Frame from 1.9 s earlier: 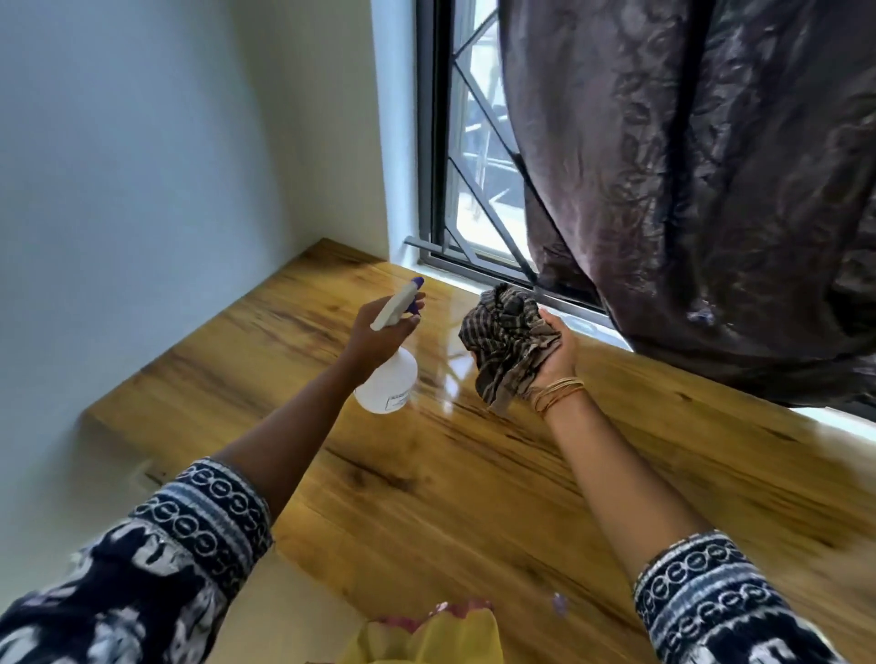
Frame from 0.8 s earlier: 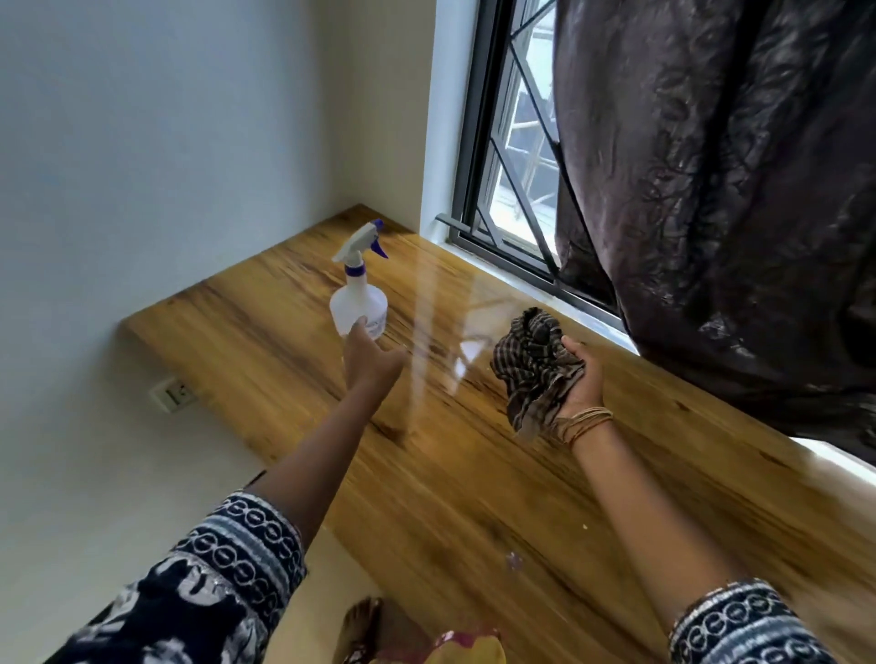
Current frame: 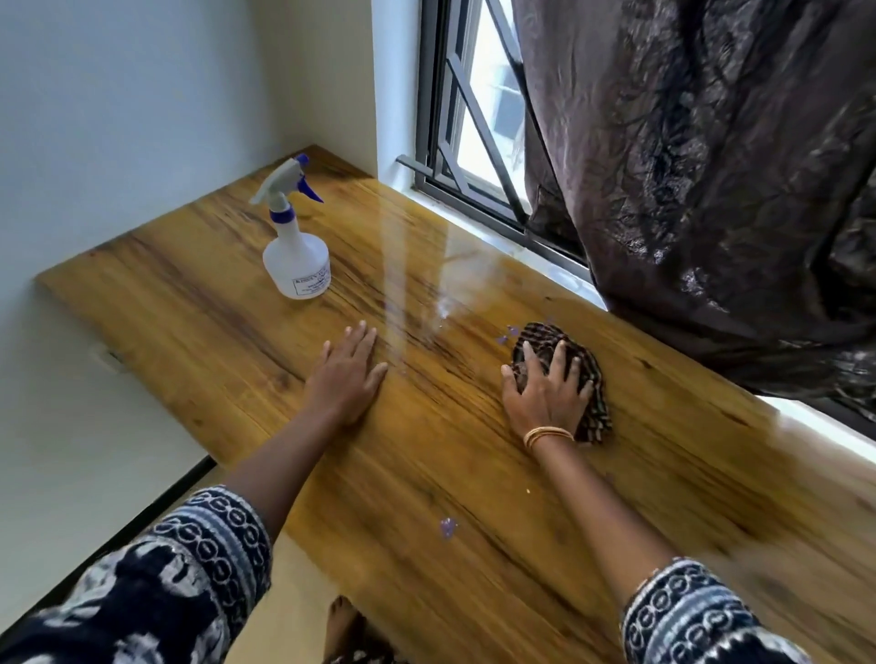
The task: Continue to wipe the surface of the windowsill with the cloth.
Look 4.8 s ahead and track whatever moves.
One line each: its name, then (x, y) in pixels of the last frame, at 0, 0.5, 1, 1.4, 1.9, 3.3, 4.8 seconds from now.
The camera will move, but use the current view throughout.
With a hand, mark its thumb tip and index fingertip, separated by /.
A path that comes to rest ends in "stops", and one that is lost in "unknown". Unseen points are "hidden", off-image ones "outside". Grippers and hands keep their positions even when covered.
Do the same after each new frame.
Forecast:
dark checkered cloth: (561, 376) (519, 330) (433, 392) (518, 269) (433, 268) (483, 250) (443, 314)
left hand: (382, 361)/(371, 327) (368, 361)/(371, 328) (363, 354)/(378, 326) (353, 346)/(368, 318) (353, 346)/(368, 318) (351, 340)/(369, 312) (246, 390)/(263, 360)
right hand: (504, 373)/(525, 353) (490, 333)/(492, 310) (395, 417)/(389, 387) (486, 266)/(488, 255) (396, 261)/(406, 245) (449, 246)/(452, 233) (399, 325)/(401, 304)

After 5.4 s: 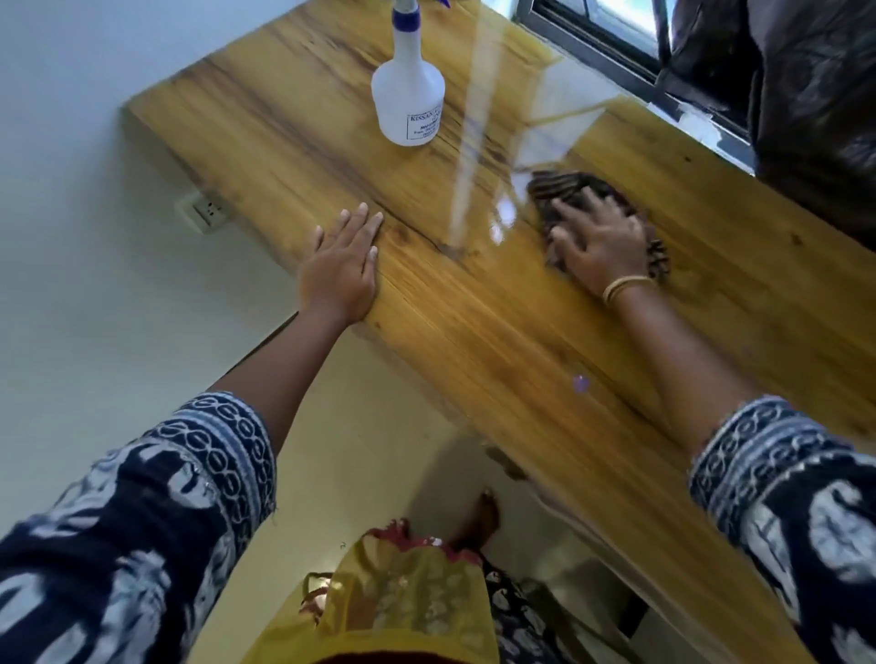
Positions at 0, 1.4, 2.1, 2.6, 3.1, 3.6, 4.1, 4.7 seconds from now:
dark checkered cloth: (595, 223) (697, 196) (746, 214) (613, 404) (811, 287) (718, 406) (669, 467) (836, 406)
left hand: (367, 247)/(373, 214) (543, 306)/(539, 266) (541, 299)/(544, 261) (536, 300)/(542, 259) (550, 347)/(549, 303) (555, 372)/(560, 329) (558, 377)/(569, 336) (572, 386)/(586, 350)
right hand: (554, 231)/(557, 203) (659, 214)/(651, 183) (713, 233)/(710, 198) (585, 463)/(553, 418) (749, 288)/(755, 262) (688, 435)/(671, 381) (624, 513)/(613, 453) (757, 403)/(766, 364)

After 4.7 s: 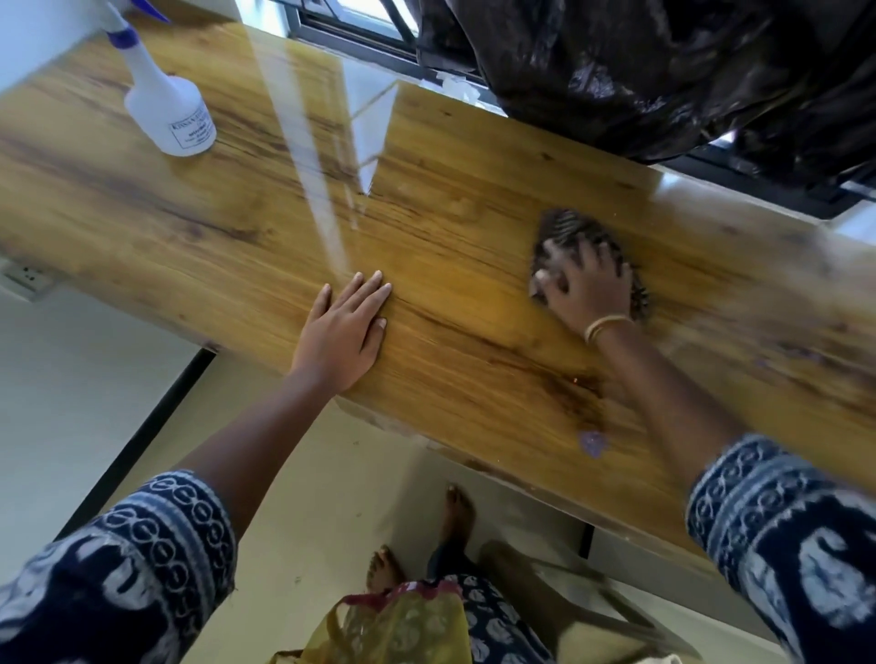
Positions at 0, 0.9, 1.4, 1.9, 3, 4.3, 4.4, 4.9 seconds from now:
dark checkered cloth: (586, 267) (631, 196) (620, 162) (627, 174) (558, 271) (569, 451) (617, 471) (512, 443)
left hand: (377, 316)/(383, 282) (476, 226)/(474, 198) (492, 200)/(489, 175) (490, 199)/(489, 174) (501, 224)/(507, 197) (493, 372)/(502, 337) (479, 380)/(493, 345) (458, 398)/(471, 360)
right hand: (531, 284)/(537, 253) (592, 186)/(602, 172) (579, 154)/(589, 149) (590, 171)/(601, 155) (530, 295)/(528, 263) (531, 483)/(522, 437) (600, 488)/(598, 442) (459, 465)/(471, 423)

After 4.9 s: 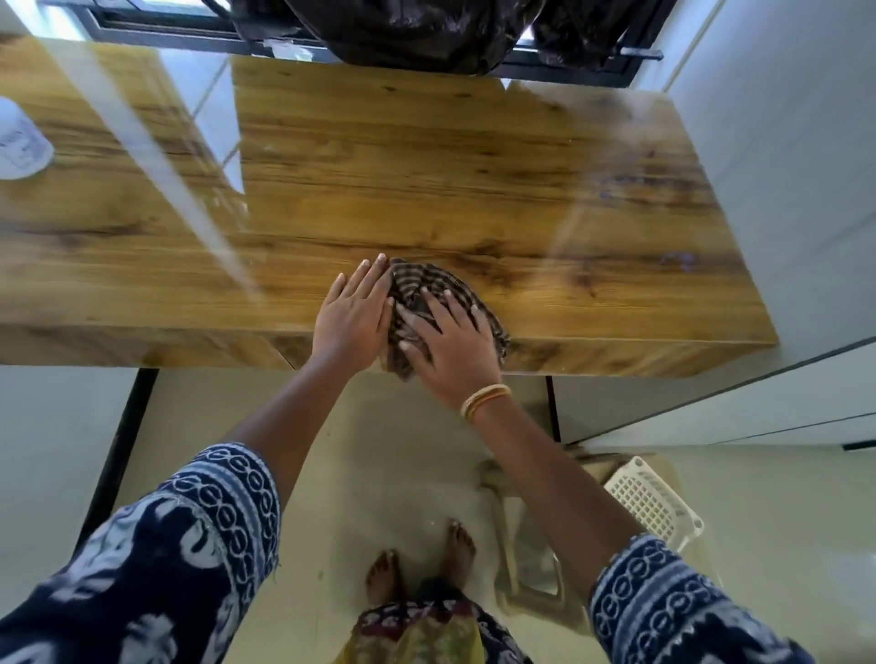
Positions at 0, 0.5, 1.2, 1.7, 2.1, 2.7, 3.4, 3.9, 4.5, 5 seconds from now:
dark checkered cloth: (442, 315) (575, 291) (622, 206) (678, 157) (525, 120) (576, 108) (529, 105) (433, 89) (435, 158) (461, 123)
left hand: (386, 298)/(386, 266) (405, 290)/(396, 259) (485, 187)/(474, 162) (494, 127)/(485, 105) (486, 123)/(477, 100) (484, 121)/(475, 98) (427, 125)/(413, 104) (412, 148)/(419, 132) (372, 214)/(365, 187) (371, 212)/(364, 184)
right hand: (406, 347)/(405, 315) (518, 281)/(535, 259) (585, 186)/(611, 180) (641, 149)/(657, 142) (498, 122)/(493, 107) (536, 92)/(543, 89) (493, 96)/(496, 84) (417, 110)/(393, 83) (445, 149)/(415, 146) (468, 129)/(442, 116)

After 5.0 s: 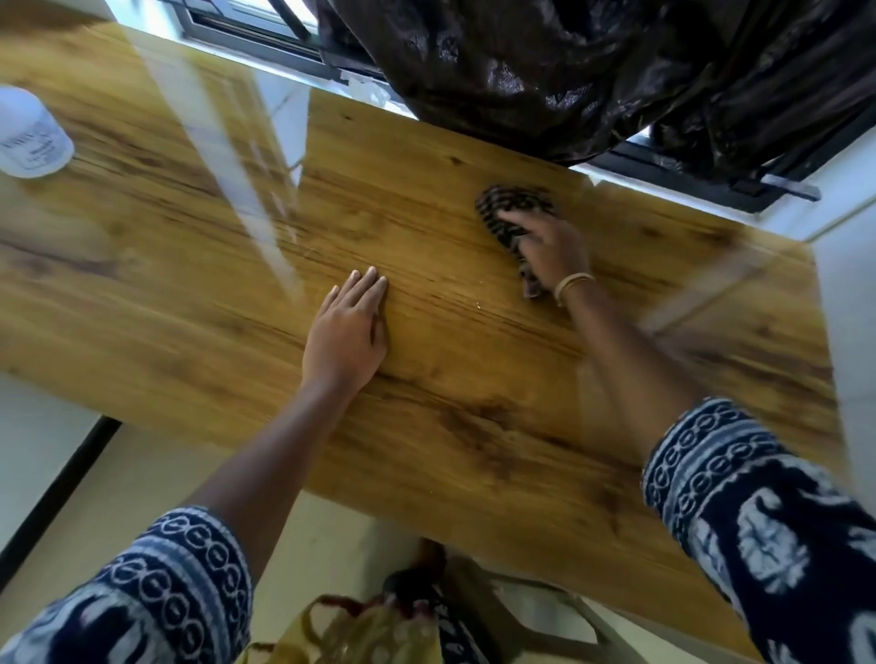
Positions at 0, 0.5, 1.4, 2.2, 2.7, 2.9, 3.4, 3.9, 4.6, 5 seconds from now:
dark checkered cloth: (520, 233) (388, 434) (378, 581) (594, 465) (684, 368) (640, 300) (660, 241) (798, 283) (840, 602) outside
left hand: (374, 315)/(379, 277) (321, 393)/(328, 350) (320, 466)/(322, 412) (499, 440)/(507, 396) (553, 340)/(555, 303) (572, 306)/(569, 270) (620, 249)/(619, 217) (627, 261)/(641, 235) (624, 515)/(658, 475) (596, 556)/(626, 506)
right hand: (526, 242)/(500, 217) (430, 440)/(383, 426) (423, 579)/(370, 566) (548, 475)/(552, 441) (628, 367)/(639, 335) (630, 309)/(629, 280) (636, 246)/(632, 228) (756, 276)/(792, 267) (773, 558)/(836, 578) (793, 659)/outside

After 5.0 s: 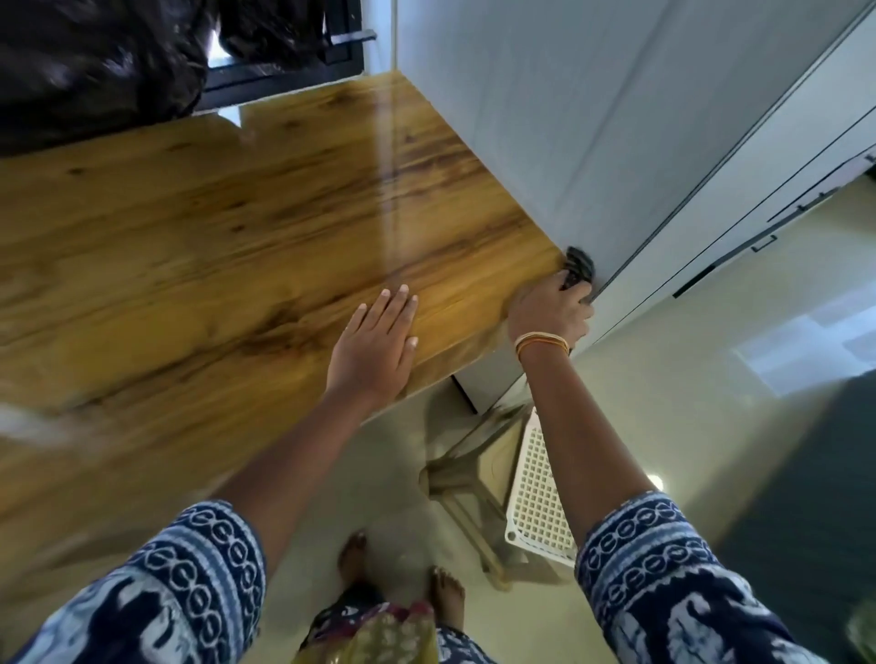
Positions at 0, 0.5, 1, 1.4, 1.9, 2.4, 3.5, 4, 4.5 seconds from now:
dark checkered cloth: (572, 277) (543, 276) (529, 305) (391, 339) (342, 325) (367, 341) (324, 433) (515, 333) (555, 308)
left hand: (409, 335)/(406, 296) (414, 402)/(423, 381) (336, 430)/(335, 383) (300, 413)/(308, 394) (205, 477)/(192, 446) (180, 490)/(162, 449) (226, 475)/(213, 445) (339, 403)/(339, 375) (413, 369)/(420, 342)
right hand: (535, 290)/(565, 280) (541, 284)/(551, 240) (526, 275)/(545, 268) (373, 370)/(354, 339) (313, 353)/(306, 312) (360, 340)/(349, 311) (320, 441)/(302, 432) (500, 337)/(527, 313) (535, 313)/(560, 285)

